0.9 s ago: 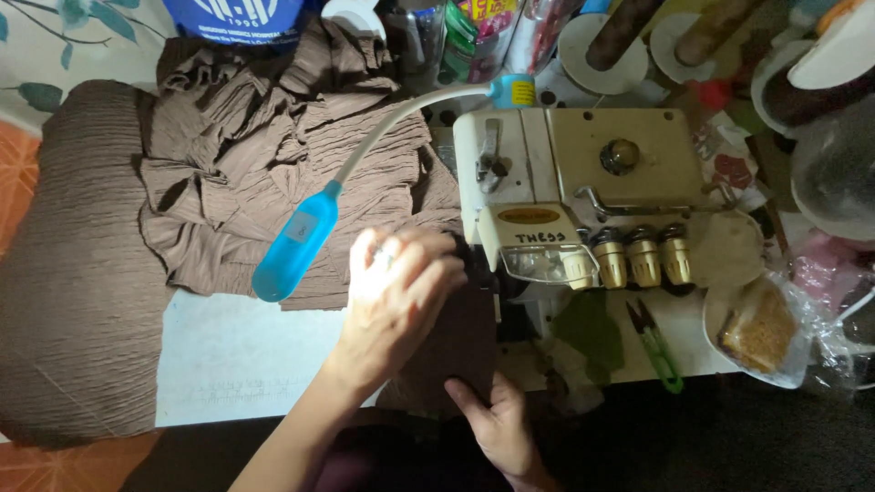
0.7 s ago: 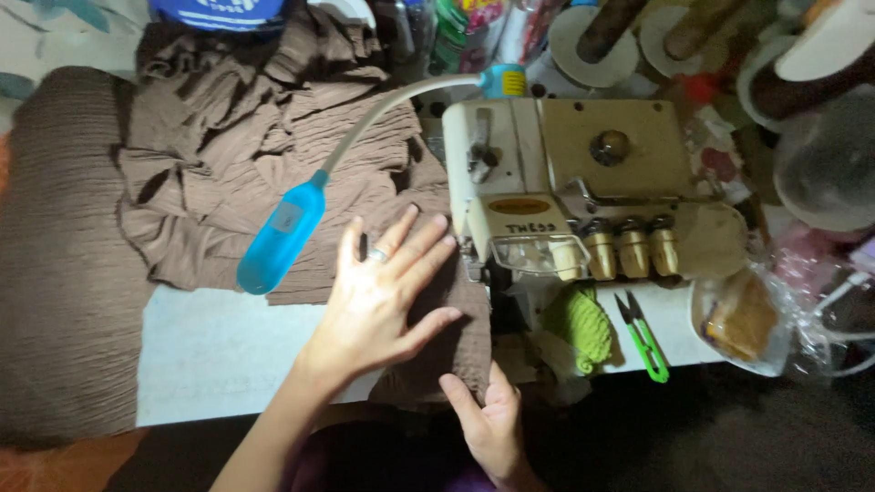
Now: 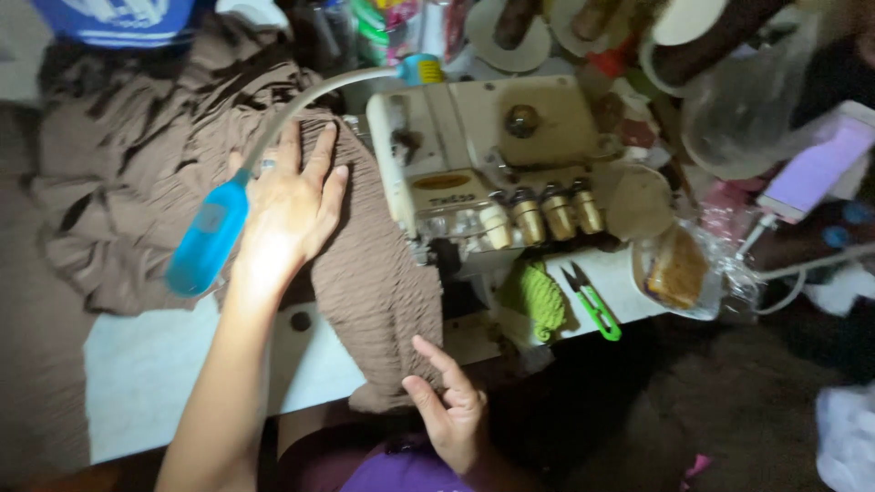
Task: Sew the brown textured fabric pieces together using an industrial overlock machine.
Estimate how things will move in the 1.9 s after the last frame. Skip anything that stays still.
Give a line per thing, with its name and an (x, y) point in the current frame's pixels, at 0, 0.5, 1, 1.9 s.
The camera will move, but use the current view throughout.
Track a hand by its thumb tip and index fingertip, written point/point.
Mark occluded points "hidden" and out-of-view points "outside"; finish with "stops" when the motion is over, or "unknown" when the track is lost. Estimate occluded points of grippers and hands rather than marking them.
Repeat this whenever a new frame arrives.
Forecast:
brown textured fabric piece: (372, 273) (370, 248) (366, 227) (343, 242)
left hand: (341, 169)/(330, 126) (407, 347)/(410, 310) (407, 296)/(387, 228) (178, 362)/(189, 337)
right hand: (410, 380)/(420, 341) (419, 368)/(429, 329) (419, 323)/(419, 287) (714, 334)/(726, 328)

